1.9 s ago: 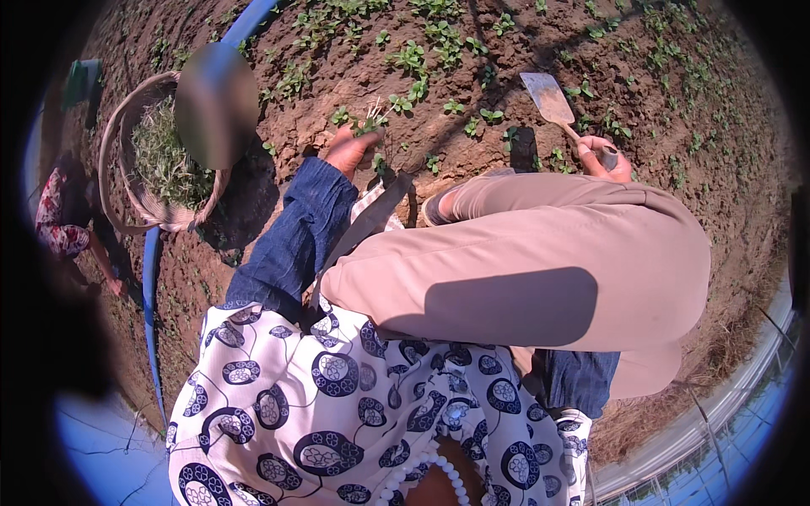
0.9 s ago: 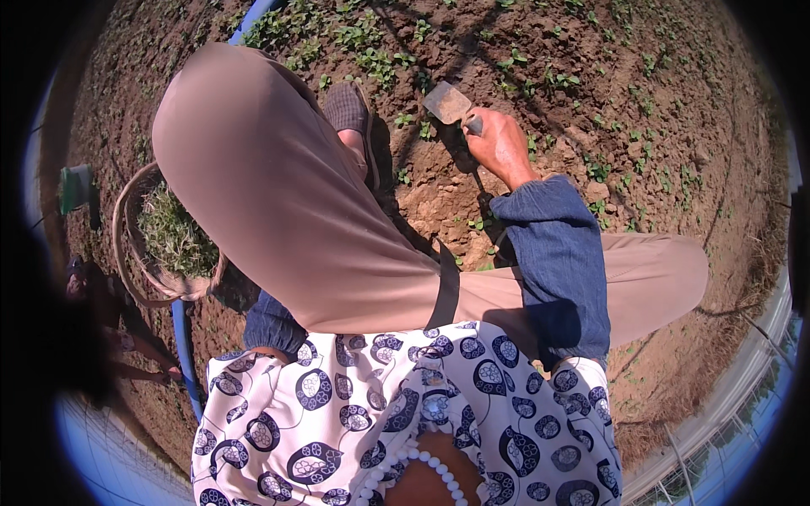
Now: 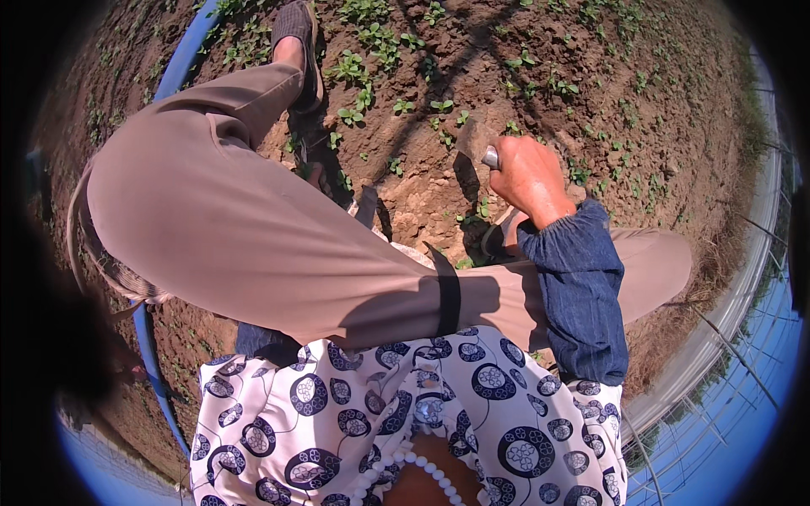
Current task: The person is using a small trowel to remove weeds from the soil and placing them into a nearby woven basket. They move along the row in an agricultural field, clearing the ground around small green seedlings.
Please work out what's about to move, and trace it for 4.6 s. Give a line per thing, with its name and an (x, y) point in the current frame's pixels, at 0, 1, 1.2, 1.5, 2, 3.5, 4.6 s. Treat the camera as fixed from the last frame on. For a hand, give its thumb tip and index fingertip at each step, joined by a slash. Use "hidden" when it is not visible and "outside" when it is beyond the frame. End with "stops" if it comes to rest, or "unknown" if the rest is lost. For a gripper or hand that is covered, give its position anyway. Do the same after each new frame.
small metal trowel: (481, 147) (665, 80) (651, 85) (610, 53) (576, 37) (443, 35) (421, 40)
bunch of weeds with white roots: hidden (440, 147) (438, 192) (382, 160) (367, 173) (395, 41) (382, 47)
left hand: (318, 69)/(320, 56) (410, 150)/(443, 131) (414, 188)/(437, 178) (364, 173)/(381, 166) (355, 173)/(357, 166) (382, 53)/(377, 43) (381, 55)/(378, 56)
right hand: (505, 168)/(501, 160) (694, 111)/(686, 100) (676, 110)/(669, 105) (640, 74)/(632, 70) (602, 46)/(604, 47) (472, 60)/(460, 45) (435, 58)/(424, 45)

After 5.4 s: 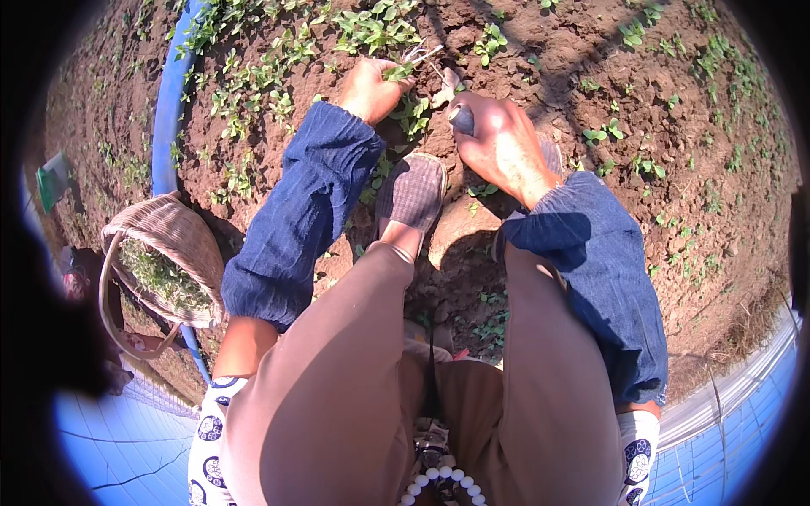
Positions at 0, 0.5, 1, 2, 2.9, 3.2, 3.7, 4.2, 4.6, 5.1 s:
small metal trowel: (453, 99) (477, 111) (470, 145) (457, 137) (467, 141) (482, 136) (467, 126) stops
bunch of weeds with white roots: (405, 67) (333, 56) (406, 114) (425, 103) (358, 88) (384, 75) (368, 80) (389, 76) (397, 74) (389, 76)
left hand: (407, 79)/(403, 84) (354, 63)/(350, 63) (391, 135)/(396, 106) (404, 118)/(406, 109) (368, 105)/(371, 97) (382, 86)/(378, 69) (356, 98)/(359, 70) (367, 92)/(381, 69) stops
right hand: (465, 126)/(458, 109) (505, 153)/(499, 133) (498, 192)/(491, 174) (483, 174)/(474, 160) (494, 177)/(491, 169) (515, 181)/(510, 170) (503, 178)/(489, 150) (495, 169)/(486, 156) (494, 168)/(487, 156) (500, 173)/(489, 147)

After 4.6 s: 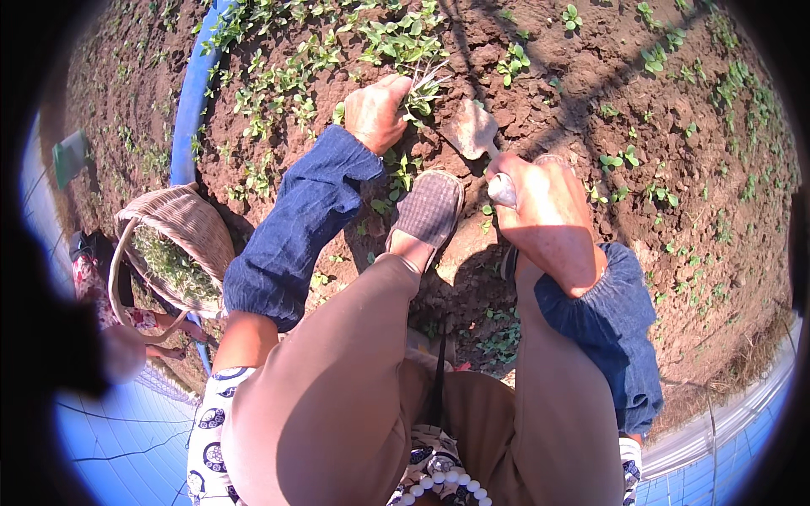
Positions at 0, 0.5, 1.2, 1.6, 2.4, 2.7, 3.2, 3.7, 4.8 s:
small metal trowel: (486, 145) (487, 147) (488, 147) (489, 157) (461, 156) (452, 162) (450, 161) (461, 153) (461, 160)
bunch of weeds with white roots: (421, 89) (413, 90) (318, 66) (372, 115) (404, 143) (405, 136) (406, 137) (416, 144) (407, 165)
left hand: (393, 110)/(407, 87) (394, 108)/(405, 83) (333, 75)/(335, 68) (363, 137)/(368, 111) (396, 159)/(397, 148) (404, 156)/(407, 146) (404, 159)/(411, 146) (415, 162)/(421, 150) (388, 186)/(412, 158)
right hand: (509, 191)/(502, 179) (514, 197)/(505, 170) (514, 191)/(506, 178) (524, 209)/(515, 187) (509, 203)/(491, 184) (487, 197)/(483, 183) (483, 204)/(472, 183) (494, 186)/(484, 167) (502, 213)/(493, 198)

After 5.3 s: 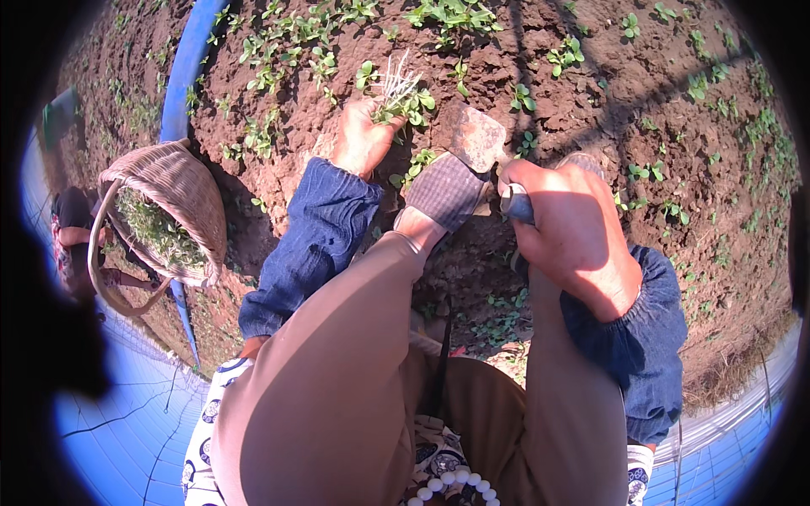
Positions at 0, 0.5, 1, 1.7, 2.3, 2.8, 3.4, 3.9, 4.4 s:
small metal trowel: (490, 154) (469, 156) (440, 147) (450, 152) (444, 144) (458, 161) (466, 164) stops
bunch of weeds with white roots: (395, 99) (404, 97) (403, 95) (404, 94) (405, 95) (369, 102) (423, 96) (415, 96) (405, 99)
left hand: (400, 117)/(404, 108) (396, 112)/(404, 101) (402, 114)/(408, 103) (397, 111)/(405, 97) (400, 112)/(410, 100) (375, 115)/(380, 96) (398, 119)/(394, 109) (400, 122)/(395, 108) (390, 121)/(395, 107)
right hand: (529, 211)/(519, 195) (499, 189)/(496, 179) (447, 183)/(447, 170) (459, 173)/(454, 170) (446, 160)/(442, 156) (458, 183)/(467, 188) (472, 193)/(474, 191) stops

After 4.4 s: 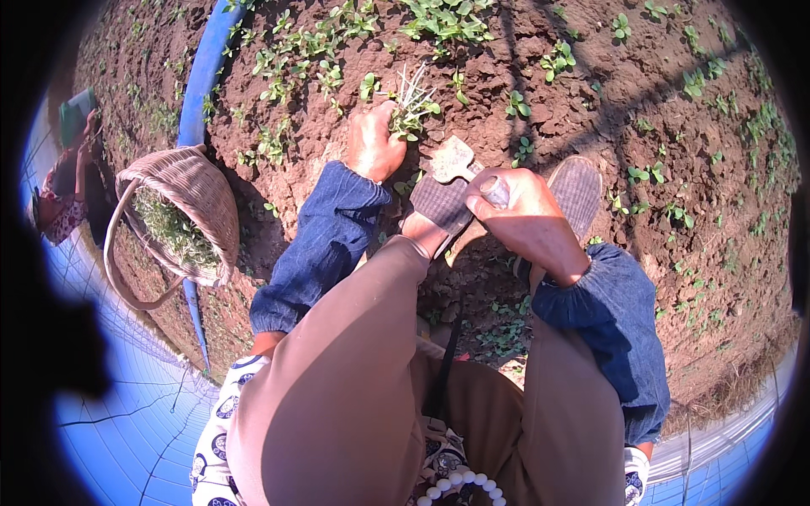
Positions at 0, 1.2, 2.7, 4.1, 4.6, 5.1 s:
bunch of weeds with white roots: (409, 109) (383, 121) (353, 125) (406, 145) (410, 107) (408, 106)
left hand: (395, 130)/(399, 116) (367, 137)/(375, 110) (357, 139)/(362, 123) (381, 165)/(388, 133) (383, 121)/(382, 112) (382, 121)/(381, 113)

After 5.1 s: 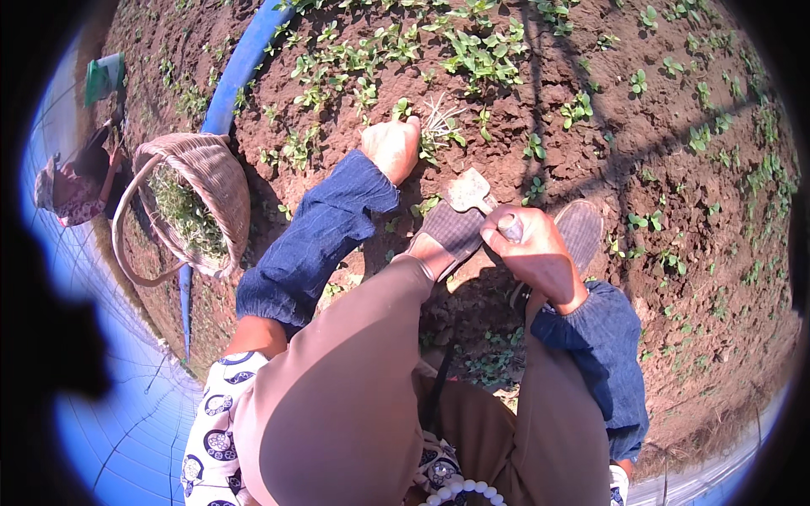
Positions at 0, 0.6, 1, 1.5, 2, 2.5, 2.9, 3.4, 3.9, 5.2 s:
small metal trowel: (482, 202) (484, 201) (485, 200) (483, 199) (483, 200) (484, 199) (485, 201) (484, 200) (483, 200) (385, 126)
bunch of weeds with white roots: (434, 132) (431, 154) (420, 189) (427, 133) (420, 189) (409, 141) (439, 135) (388, 116) (376, 120) (377, 96)
left hand: (408, 141)/(408, 134) (403, 161)/(407, 153) (395, 195)/(404, 176) (406, 155)/(410, 124) (394, 191)/(400, 177) (401, 151)/(407, 131) (423, 156)/(422, 139) (367, 133)/(372, 108) (361, 138)/(362, 122) (370, 107)/(372, 89)
right hand: (487, 231)/(491, 233) (490, 231)/(492, 232) (493, 231)/(491, 229) (493, 230)/(490, 226) (492, 230)/(491, 227) (490, 229)/(494, 230) (493, 230)/(494, 231) (493, 231)/(492, 228) (493, 232)/(494, 232) (396, 141)/(409, 146)

